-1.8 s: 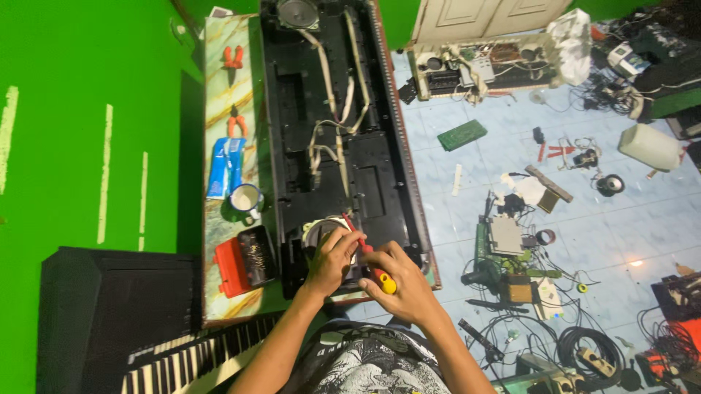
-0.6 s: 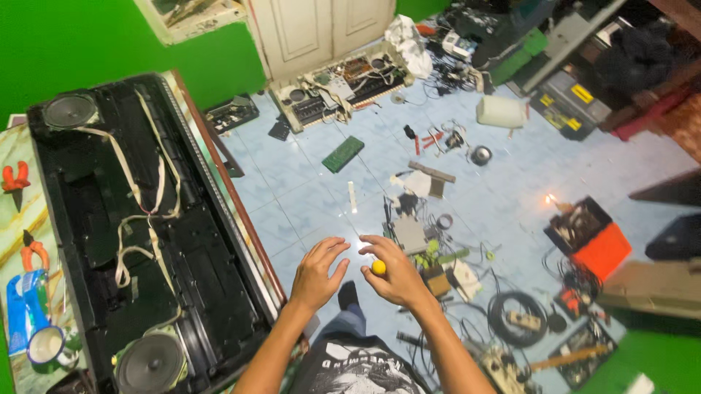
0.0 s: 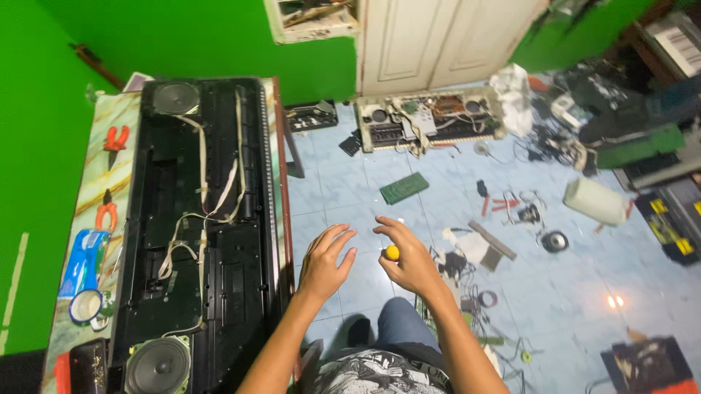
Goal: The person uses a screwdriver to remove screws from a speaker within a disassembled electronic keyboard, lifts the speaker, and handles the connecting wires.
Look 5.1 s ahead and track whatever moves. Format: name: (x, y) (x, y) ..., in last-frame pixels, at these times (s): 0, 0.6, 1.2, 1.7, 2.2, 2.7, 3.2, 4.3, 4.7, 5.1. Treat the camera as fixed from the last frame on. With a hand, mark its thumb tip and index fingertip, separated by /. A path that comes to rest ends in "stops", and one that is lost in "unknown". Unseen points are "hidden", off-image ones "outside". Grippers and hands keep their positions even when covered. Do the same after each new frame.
red and yellow screwdriver: (391, 253) (372, 140) (329, 71) (286, 32) (254, 19) outside outside (174, 12) stops
left hand: (353, 250)/(353, 232) (340, 144)/(335, 128) (307, 84)/(303, 71) (270, 42)/(265, 31) (243, 33)/(234, 22) (207, 21)/(195, 17) (202, 50)/(196, 51) (203, 71)/(199, 72) stops
right hand: (384, 258)/(378, 231) (367, 145)/(356, 123) (327, 78)/(312, 58) (285, 39)/(270, 21) (254, 26)/(238, 11) (212, 4)/outside (178, 4)/(181, 4) outside/(183, 26) stops

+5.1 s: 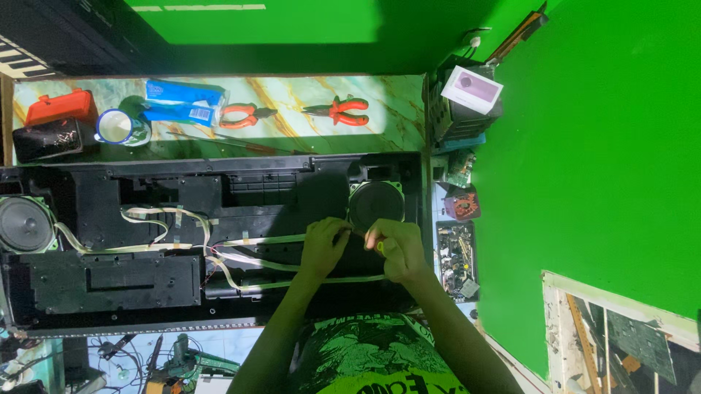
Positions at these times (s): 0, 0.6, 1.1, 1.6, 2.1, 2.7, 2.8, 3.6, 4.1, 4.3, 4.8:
red and yellow screwdriver: (379, 245) (363, 249) hidden hidden hidden hidden hidden (365, 278) (365, 267) (367, 273) (372, 288)
left hand: (348, 233)/(348, 227) (352, 236)/(349, 227) (357, 245)/(351, 228) (354, 241)/(350, 241) (354, 242)/(352, 239) (354, 243)/(353, 240) (355, 244)/(353, 241) (354, 243)/(356, 235) (354, 251)/(356, 236) stops
right hand: (389, 238)/(372, 245) (365, 252)/(360, 254) (361, 259)/(359, 260) (358, 263)/(356, 267) (358, 267)/(354, 270) (358, 265)/(355, 273) (357, 264)/(355, 272) (354, 279)/(361, 276) (360, 274)/(378, 268) (354, 270)/(370, 253) (366, 284)/(374, 259)

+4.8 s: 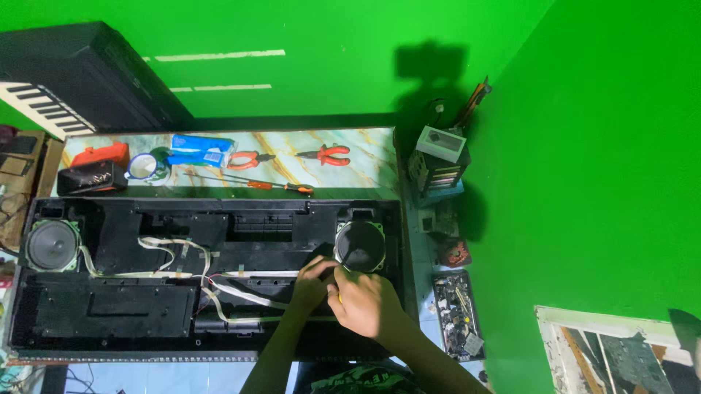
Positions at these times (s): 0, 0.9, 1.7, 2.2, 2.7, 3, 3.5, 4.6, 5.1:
red and yellow screwdriver: (337, 293) (335, 283) (329, 279) (325, 278) (330, 276) (329, 276) (323, 276) stops
right hand: (331, 289)/(339, 269) (328, 282)/(337, 273) (332, 286)/(337, 278) (329, 281)/(333, 272) (334, 280)/(343, 270) (333, 283)/(338, 271) (326, 286)/(331, 270) (334, 284)/(328, 264) (338, 274)/(338, 266)

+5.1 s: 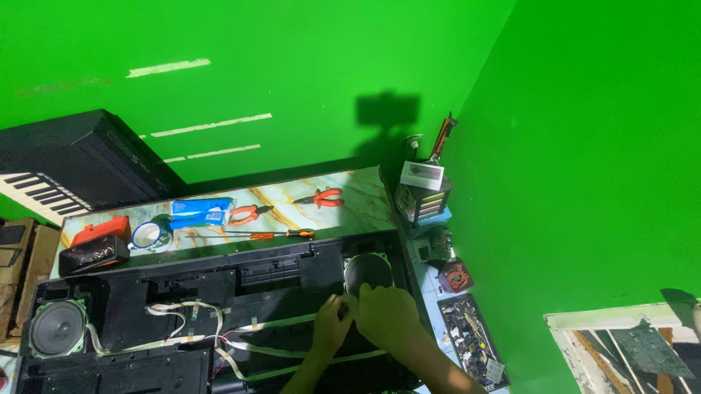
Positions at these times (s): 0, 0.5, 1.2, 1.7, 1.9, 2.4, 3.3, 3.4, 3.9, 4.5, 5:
right hand: (360, 308)/(358, 301) (344, 317)/(343, 297) (352, 314)/(349, 302) (341, 323)/(353, 304) (338, 312)/(354, 301) (344, 319)/(347, 300) (349, 315)/(348, 297) (349, 317)/(349, 300) (351, 313)/(349, 299) (346, 307)/(350, 301) (348, 319)/(340, 298)

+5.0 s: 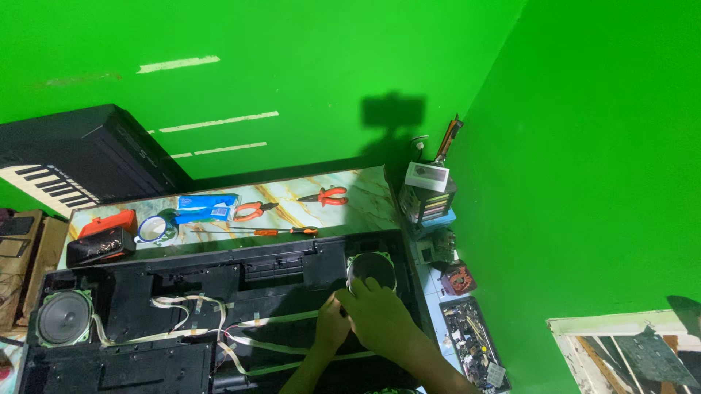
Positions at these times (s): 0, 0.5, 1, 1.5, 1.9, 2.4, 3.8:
right hand: (352, 320)/(345, 298) (331, 315)/(343, 311) (351, 331)/(346, 298) (358, 320)/(356, 301) (347, 315)/(355, 306) (354, 328)/(349, 297) (347, 312)/(354, 304)

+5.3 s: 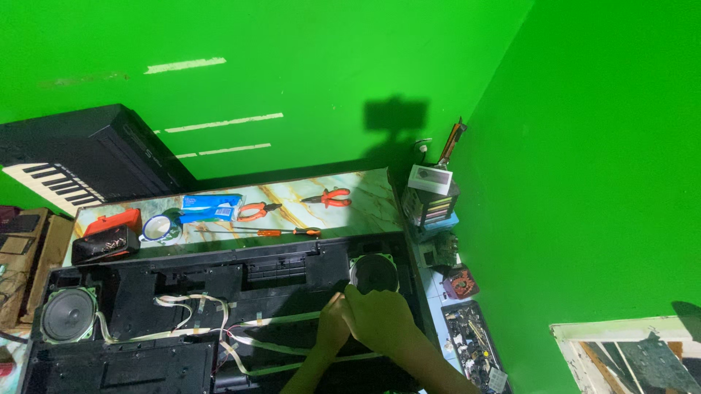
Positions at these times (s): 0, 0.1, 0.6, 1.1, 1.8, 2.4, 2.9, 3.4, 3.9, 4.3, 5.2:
right hand: (345, 312)/(350, 295) (349, 310)/(353, 297) (357, 310)/(361, 297) (355, 306)/(358, 296) (354, 313)/(353, 306) (353, 326)/(356, 302) (352, 312)/(355, 299) (360, 306)/(374, 284) (359, 310)/(359, 292) (353, 310)/(364, 299) (363, 298)/(373, 290)

